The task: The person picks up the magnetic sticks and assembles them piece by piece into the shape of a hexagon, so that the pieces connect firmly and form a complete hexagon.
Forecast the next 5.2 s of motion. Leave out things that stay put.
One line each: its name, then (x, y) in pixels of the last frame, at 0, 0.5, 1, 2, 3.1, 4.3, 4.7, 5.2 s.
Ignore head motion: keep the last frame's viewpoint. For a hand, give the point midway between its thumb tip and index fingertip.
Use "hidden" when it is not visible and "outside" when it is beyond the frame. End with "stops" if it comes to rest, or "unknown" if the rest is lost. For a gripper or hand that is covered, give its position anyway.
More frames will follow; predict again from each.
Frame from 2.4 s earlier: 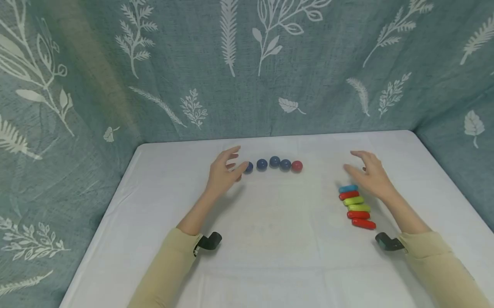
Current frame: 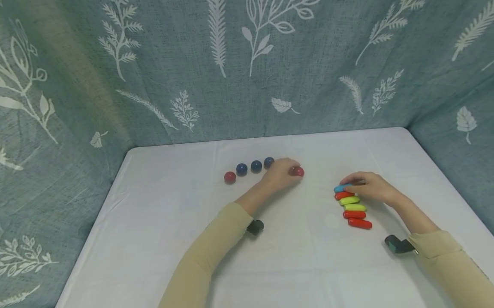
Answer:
red magnetic ball: (298, 172) (299, 181) (288, 190) (250, 216) (240, 219) stops
light blue magnetic stick: (343, 187) (342, 187) (341, 188) (340, 187) (335, 185) (279, 205) (264, 212) (257, 213)
left hand: (289, 171) (290, 180) (281, 189) (243, 214) (236, 218) stops
right hand: (330, 185) (327, 185) (324, 186) (324, 186) (318, 185) (264, 205) (250, 213) (243, 214)

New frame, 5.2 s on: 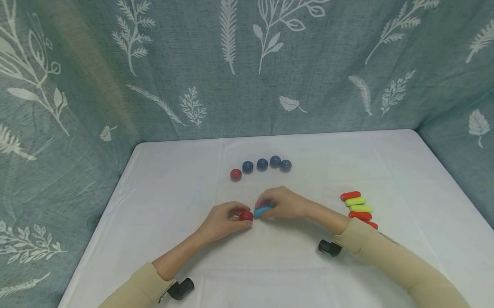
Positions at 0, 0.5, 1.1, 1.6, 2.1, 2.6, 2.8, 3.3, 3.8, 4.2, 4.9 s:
dark blue magnetic ball: (286, 165) (286, 165) (286, 165) (286, 166) (281, 193) (277, 204) stops
left hand: (241, 215) (240, 215) (241, 215) (241, 215) (241, 215) (241, 215) (242, 214) (260, 207) stops
right hand: (248, 211) (257, 189) (275, 164) (274, 166) (269, 193) (265, 204) (264, 205) (265, 204) (290, 193) (333, 192) (324, 193)

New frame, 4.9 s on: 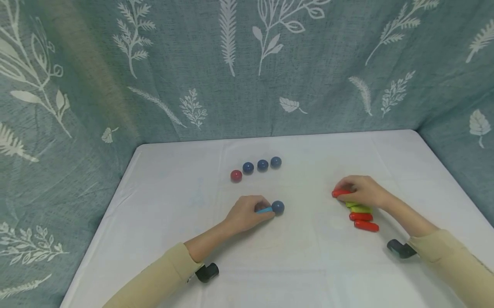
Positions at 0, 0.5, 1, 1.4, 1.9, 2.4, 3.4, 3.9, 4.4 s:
dark blue magnetic ball: (278, 207) (278, 208) (278, 208) (273, 207) (266, 205) (265, 206) (258, 203) (258, 203) hidden
red magnetic stick: (342, 192) (304, 201) (292, 206) (288, 205) (282, 206) (282, 208) (274, 203) stops
dark blue magnetic ball: (276, 163) (276, 163) (276, 163) (276, 163) (276, 163) (276, 163) (289, 187) (289, 198) (288, 199)
left hand: (263, 210) (263, 210) (262, 211) (269, 205) (266, 207) (264, 209) (258, 205) (258, 204) (268, 200)
right hand: (324, 194) (290, 201) (277, 206) (274, 205) (271, 185) (268, 162) (278, 187) (279, 197) (276, 198)

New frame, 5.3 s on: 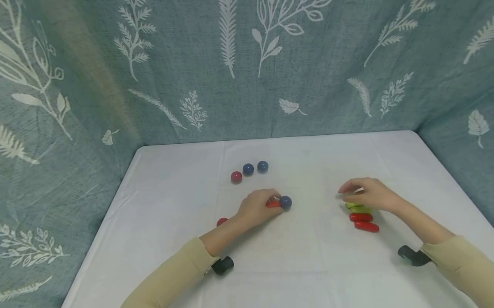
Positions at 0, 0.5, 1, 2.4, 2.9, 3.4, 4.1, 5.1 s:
red magnetic ball: (222, 222) (222, 222) (222, 222) (212, 227) (207, 229) stops
dark blue magnetic ball: (286, 203) (283, 203) (283, 203) (275, 204) (270, 203) (268, 204) stops
yellow-green magnetic stick: (354, 204) (353, 202) (333, 201) (290, 203) (285, 204) stops
dark blue magnetic ball: (262, 167) (262, 167) (262, 167) (262, 167) (262, 167) (262, 167) (281, 180) (297, 200)
right hand: (327, 195) (336, 200) (318, 200) (277, 203) (265, 178) (253, 166) (269, 181) (284, 201)

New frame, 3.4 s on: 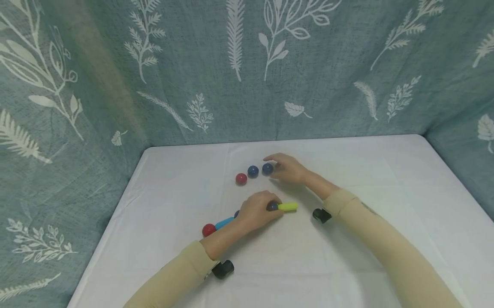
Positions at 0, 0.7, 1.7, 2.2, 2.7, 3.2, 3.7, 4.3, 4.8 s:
red magnetic ball: (209, 231) (209, 231) (209, 231) (204, 232) (199, 234) (199, 234) (199, 234) (199, 234) (189, 240)
light blue magnetic stick: (225, 223) (225, 223) (225, 223) (220, 224) (216, 227) (216, 227) (216, 227) (216, 227) (206, 232)
dark blue magnetic ball: (238, 214) (238, 214) (238, 214) (236, 217) (231, 219) (231, 219) (231, 219) (231, 219) (222, 223)
red magnetic stick: hidden hidden hidden (247, 213) (243, 214) (243, 214) (243, 214) (243, 214) (236, 218)
dark blue magnetic ball: (267, 169) (286, 182) (302, 203) (299, 204) (298, 205) (296, 206) (294, 206) (292, 206) (284, 206)
yellow-green magnetic stick: (368, 214) (368, 214) (368, 214) (368, 214) (368, 214) (361, 211) (329, 206) (307, 206) (299, 207)
left hand: (271, 206) (271, 206) (269, 205) (285, 203) (287, 205) (285, 205) stops
right hand: (258, 168) (274, 183) (288, 203) (289, 204) (328, 204) (345, 211) (315, 207) (295, 205) (288, 206)

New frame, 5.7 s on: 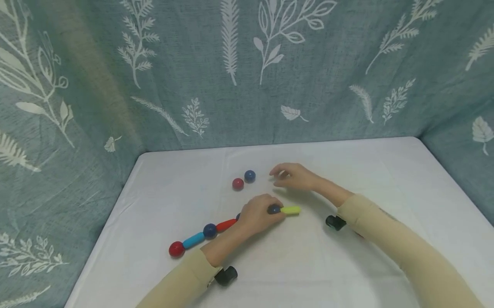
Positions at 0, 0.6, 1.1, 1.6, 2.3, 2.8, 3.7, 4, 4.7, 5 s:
red magnetic ball: (177, 250) (177, 250) (177, 250) (177, 250) (177, 248) (193, 244) (260, 271) (270, 266) (291, 261) (293, 256)
light blue magnetic stick: (194, 240) (194, 240) (194, 240) (194, 240) (192, 238) (211, 229) hidden hidden (280, 261) (282, 259)
dark blue magnetic ball: (210, 231) (210, 231) (210, 231) (210, 231) (207, 226) (223, 220) (245, 230) (243, 233) hidden hidden
red magnetic stick: (226, 225) (226, 225) (226, 225) (226, 225) (233, 218) (238, 213) (248, 217) (246, 222) (246, 236) (246, 239)
dark blue magnetic ball: (239, 216) (239, 216) (239, 216) (239, 216) (246, 210) (252, 206) (251, 203) (248, 205) (242, 223) (242, 226)
yellow-green magnetic stick: hidden hidden hidden hidden (258, 209) (267, 201) (264, 195) (261, 197) (250, 209) (249, 210)
dark blue magnetic ball: (274, 210) (273, 209) (272, 209) (271, 206) (271, 206) (281, 196) (277, 188) (273, 189) (257, 196) (255, 198)
yellow-green magnetic stick: (290, 210) (289, 209) (287, 209) (288, 205) (286, 204) (296, 194) (291, 189) (287, 189) (272, 193) (270, 194)
dark blue magnetic ball: (249, 176) (253, 176) (292, 186) (303, 202) (301, 199) (310, 189) (305, 186) (302, 186) (287, 189) (285, 189)
left hand: (273, 209) (272, 209) (271, 208) (270, 205) (254, 204) (202, 231) (249, 265) (260, 263) (280, 260) (284, 254)
right hand: (263, 179) (242, 178) (278, 189) (289, 204) (280, 202) (288, 193) (284, 189) (280, 189) (268, 193) (267, 191)

